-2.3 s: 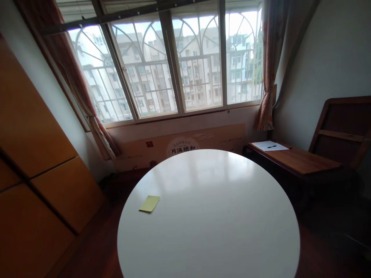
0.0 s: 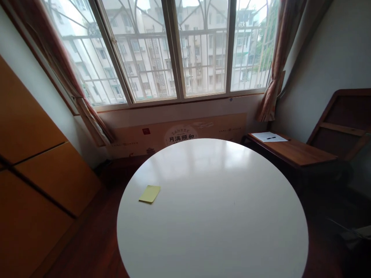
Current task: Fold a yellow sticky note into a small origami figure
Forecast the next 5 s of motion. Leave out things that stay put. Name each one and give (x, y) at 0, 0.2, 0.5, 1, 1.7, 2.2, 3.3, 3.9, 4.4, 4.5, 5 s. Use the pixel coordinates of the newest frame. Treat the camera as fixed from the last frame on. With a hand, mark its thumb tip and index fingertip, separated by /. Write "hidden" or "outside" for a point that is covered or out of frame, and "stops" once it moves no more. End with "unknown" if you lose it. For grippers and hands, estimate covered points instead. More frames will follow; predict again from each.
yellow sticky note: (150, 194) (150, 194) (150, 194) (152, 195) (148, 182) (143, 176) (205, 176) (206, 180) stops
pad of sticky notes: (150, 195) (150, 195) (150, 195) (152, 197) (147, 185) (145, 187) stops

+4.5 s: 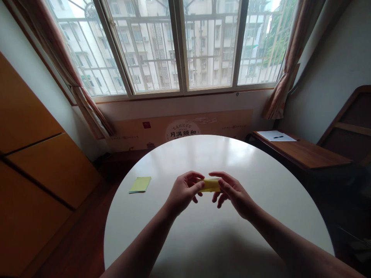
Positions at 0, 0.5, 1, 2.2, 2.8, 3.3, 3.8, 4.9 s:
yellow sticky note: (210, 185) (209, 185) (212, 184) (220, 194) (221, 195) (221, 194) (221, 193) (216, 195)
left hand: (206, 184)/(204, 180) (205, 183)/(205, 180) (208, 184)/(206, 176) (213, 190)/(214, 187) (214, 191)/(214, 189) (214, 191)/(212, 189) (214, 191)/(213, 192) (212, 189)/(210, 192)
right hand: (218, 180)/(209, 176) (216, 184)/(211, 180) (214, 187)/(211, 179) (216, 191)/(214, 192) (216, 193)/(214, 192) (215, 192)/(213, 192) (215, 190)/(214, 192) (217, 184)/(213, 191)

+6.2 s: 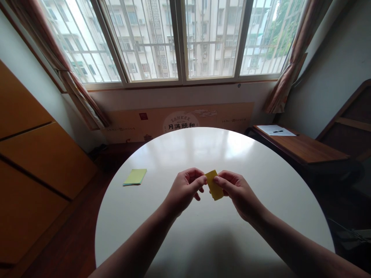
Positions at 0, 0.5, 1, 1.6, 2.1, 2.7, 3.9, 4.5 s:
yellow sticky note: (214, 185) (211, 195) (193, 168) (216, 172) (209, 187) (211, 187) stops
left hand: (208, 177)/(206, 182) (209, 180)/(207, 186) (186, 159)/(183, 166) (212, 180)/(210, 184) (210, 177)/(208, 185) (211, 177)/(209, 186) (212, 179)/(211, 187) (210, 177)/(208, 182)
right hand: (214, 178)/(213, 186) (208, 186)/(209, 194) (215, 173)/(212, 177) (224, 167)/(222, 171) (214, 180)/(213, 181) (217, 178)/(214, 181) (217, 178)/(215, 182) (216, 178)/(216, 185)

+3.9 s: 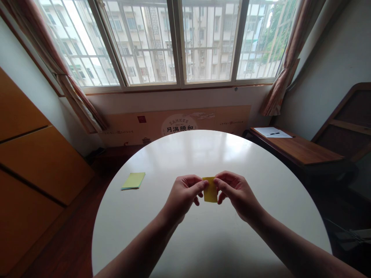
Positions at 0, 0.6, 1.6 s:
yellow sticky note: (210, 190) (210, 191) (210, 197)

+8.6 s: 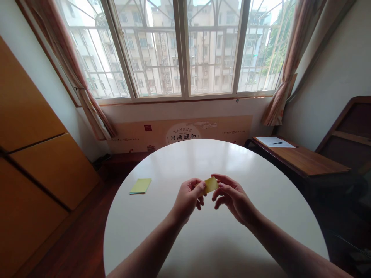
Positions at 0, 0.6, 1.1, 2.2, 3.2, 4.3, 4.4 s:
yellow sticky note: (210, 185) (213, 190) (213, 190) (212, 184) (205, 194) (208, 193) (209, 193)
right hand: (219, 184)/(212, 176) (214, 189)/(212, 182) (213, 189)/(211, 182) (216, 187)/(216, 187) (212, 190)/(211, 189) (212, 188)/(212, 181) (212, 187)/(212, 182)

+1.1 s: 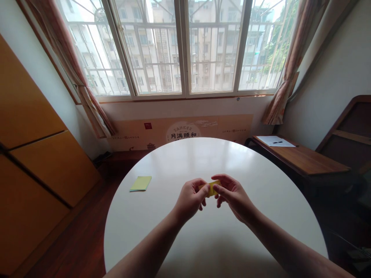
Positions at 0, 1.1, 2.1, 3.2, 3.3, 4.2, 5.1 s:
yellow sticky note: (213, 188) (213, 182) (206, 192) (209, 190) (209, 191) (208, 191) (205, 192)
left hand: (212, 185)/(210, 193) (204, 178)/(202, 183) (207, 182)/(209, 189) (210, 184)/(211, 191) (210, 185)/(210, 193) (209, 185)/(208, 194) (206, 185)/(206, 190)
right hand: (214, 186)/(211, 180) (217, 184)/(217, 184) (213, 188)/(211, 187) (213, 186)/(213, 179) (213, 185)/(212, 180) (215, 182)/(211, 178) (212, 193)/(212, 191)

